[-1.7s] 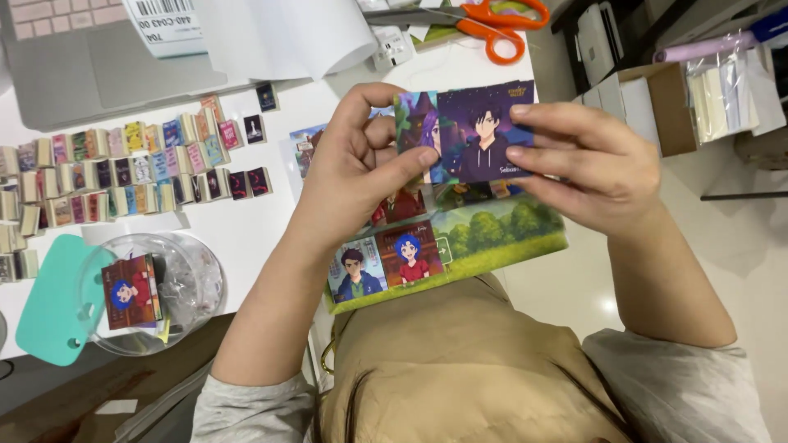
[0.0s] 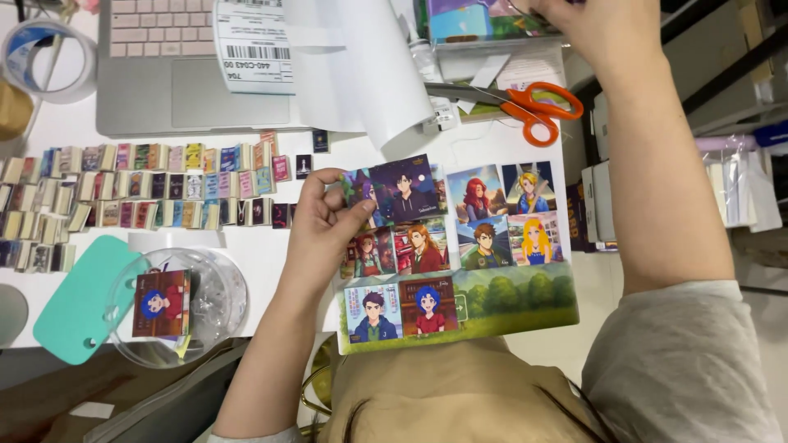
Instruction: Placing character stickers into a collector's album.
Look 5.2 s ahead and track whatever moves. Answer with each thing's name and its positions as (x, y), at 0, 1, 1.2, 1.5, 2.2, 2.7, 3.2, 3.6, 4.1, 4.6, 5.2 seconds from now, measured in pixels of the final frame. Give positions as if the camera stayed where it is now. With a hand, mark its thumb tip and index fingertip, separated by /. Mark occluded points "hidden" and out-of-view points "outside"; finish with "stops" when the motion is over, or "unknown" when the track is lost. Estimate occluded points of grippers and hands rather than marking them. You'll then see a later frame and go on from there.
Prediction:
dark sticker of black-haired boy in hoodie: (405, 190) (422, 206) (419, 203) (419, 203) (419, 203) (419, 203) (419, 203) (419, 203) (419, 203) (419, 203) (415, 212)
sticker of purple-haired girl: (361, 194) (385, 196) (387, 199) (387, 199) (387, 199) (387, 199) (387, 199) (387, 199) hidden hidden (385, 205)
blue sticker of spiky brown-haired boy: hidden (546, 158) (485, 225) (476, 249) (469, 260) (468, 263) (467, 267) (466, 258) (448, 140) hidden hidden
left hand: (366, 207)/(349, 175) (402, 211)/(386, 180) (448, 252)/(445, 207) (450, 262)/(453, 229) (441, 267)/(446, 231) (442, 273)/(446, 237) (442, 276)/(447, 242) (440, 269)/(443, 236) (405, 195)/(399, 157) (407, 215)/(392, 178) (366, 240)/(367, 198)
right hand: outside (543, 194)/(620, 160) (492, 263)/(555, 228) (481, 292)/(554, 220) (492, 309)/(552, 231) (487, 302)/(555, 245) (481, 304)/(507, 269) (481, 293)/(504, 261) (466, 169)/(470, 107) (542, 25)/(567, 17) (407, 246)/(403, 187)

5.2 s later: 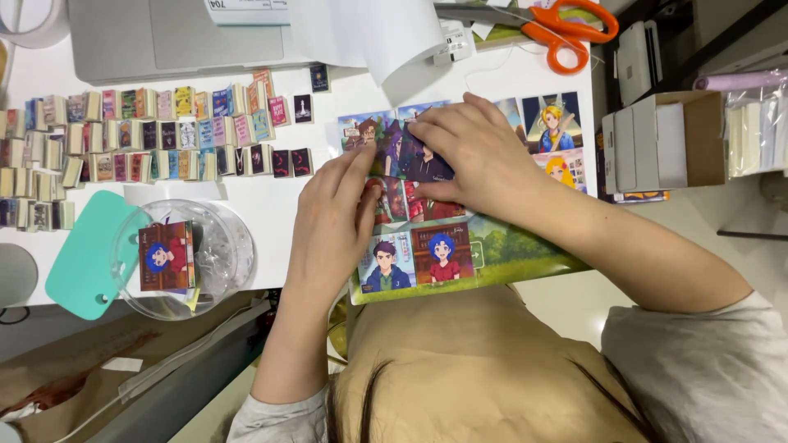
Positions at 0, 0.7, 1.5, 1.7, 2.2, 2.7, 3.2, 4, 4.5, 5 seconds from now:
dark sticker of black-haired boy in hoodie: (430, 156) (509, 170) (563, 247) (560, 246) (554, 247) (573, 247) (583, 244) (583, 242) (588, 243) (581, 246)
sticker of purple-haired girl: (396, 150) (463, 164) (525, 247) (523, 246) (518, 252) (527, 247) (536, 246) (535, 245) (533, 248) (529, 249)
left hand: (377, 189)/(376, 141) (395, 211)/(385, 165) (497, 273)/(502, 223) (507, 279)/(514, 230) (509, 281)/(519, 229) (508, 278)/(518, 228) (517, 281)/(526, 224) (517, 280)/(522, 231) (516, 282)/(518, 228) (512, 283)/(514, 238)
right hand: (421, 195)/(416, 130) (495, 204)/(484, 134) (545, 285)/(537, 231) (550, 283)/(550, 228) (544, 285)/(547, 226) (573, 279)/(575, 234) (584, 278)/(577, 244) (586, 275)/(576, 243) (587, 272)/(584, 242) (583, 276)/(576, 239)

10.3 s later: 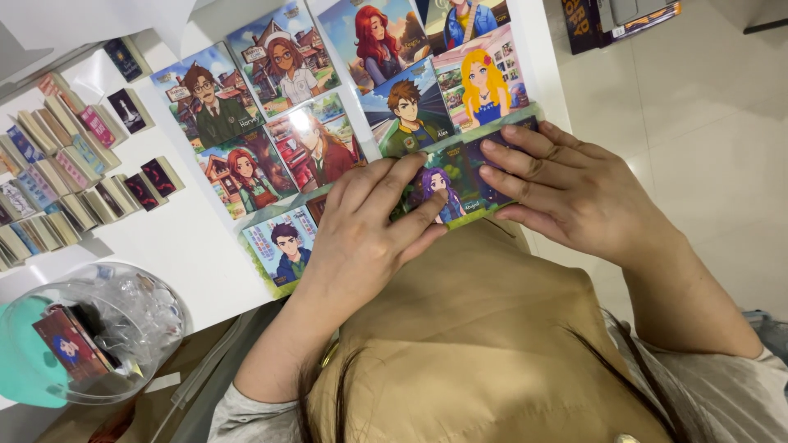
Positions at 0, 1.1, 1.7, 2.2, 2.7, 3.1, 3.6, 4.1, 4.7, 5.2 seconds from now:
left hand: (441, 229)/(436, 196) (441, 233)/(444, 193) (441, 233)/(444, 195) (452, 231)/(442, 189) (432, 238)/(448, 192) (471, 237)/(448, 164) (471, 197)/(445, 115) (471, 197)/(447, 115) (470, 192)/(428, 105) (468, 198)/(433, 117)
right hand: (500, 214)/(485, 169) (466, 236)/(457, 181) (467, 232)/(455, 186) (472, 239)/(463, 176) (481, 217)/(466, 172) (473, 205)/(475, 137) (475, 148)/(461, 94) (485, 143)/(464, 105) (471, 154)/(459, 85) (470, 151)/(460, 87)

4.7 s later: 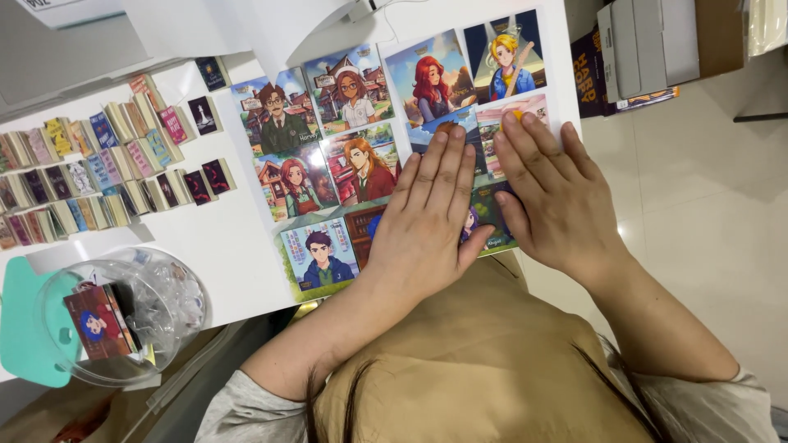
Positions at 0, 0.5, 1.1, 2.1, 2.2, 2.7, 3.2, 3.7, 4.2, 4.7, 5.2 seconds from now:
left hand: (494, 225)/(467, 145) (491, 231)/(470, 156) (489, 229)/(479, 155) (420, 234)/(406, 172) (423, 228)/(407, 163) (475, 146)/(441, 59) (477, 147)/(447, 61) (444, 116)/(435, 52) (415, 113)/(420, 67) (420, 113)/(428, 64) (420, 110)/(428, 57)
right hand: (498, 191)/(496, 132) (498, 189)/(497, 133) (498, 187)/(498, 133) (544, 216)/(540, 174) (544, 196)/(541, 151) (470, 107)/(477, 41) (475, 105)/(477, 41) (503, 75)/(492, 17) (507, 83)/(494, 30) (521, 91)/(504, 53) (517, 95)/(497, 62)

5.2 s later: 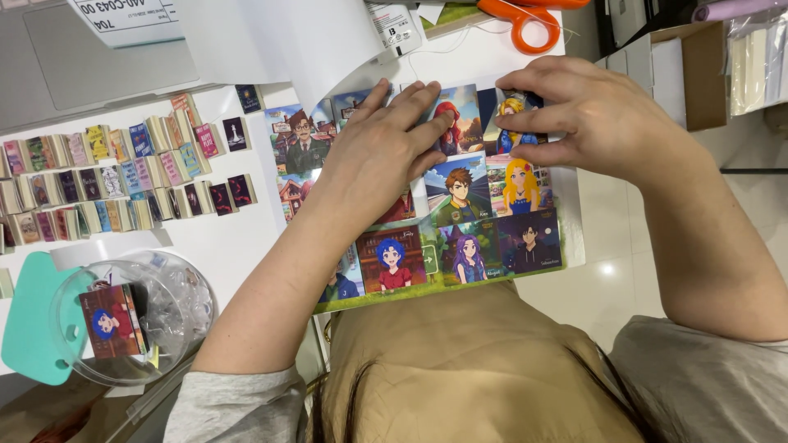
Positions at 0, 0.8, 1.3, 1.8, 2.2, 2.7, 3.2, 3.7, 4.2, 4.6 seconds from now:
left hand: (437, 156)/(448, 112) (437, 154)/(447, 112) (429, 144)/(442, 108) (425, 150)/(446, 119) (434, 158)/(454, 123) (435, 161)/(448, 134) (416, 155)/(424, 129) (335, 177)/(349, 112) (350, 334)/(316, 261) (371, 326)/(341, 264)
right hand: (523, 148)/(507, 119) (506, 152)/(499, 116) (490, 169)/(489, 113) (489, 166)/(490, 109) (490, 166)/(488, 109) (489, 164)/(485, 109) (485, 168)/(474, 115) (483, 175)/(470, 119) (429, 248)/(397, 204) (433, 289)/(408, 242)

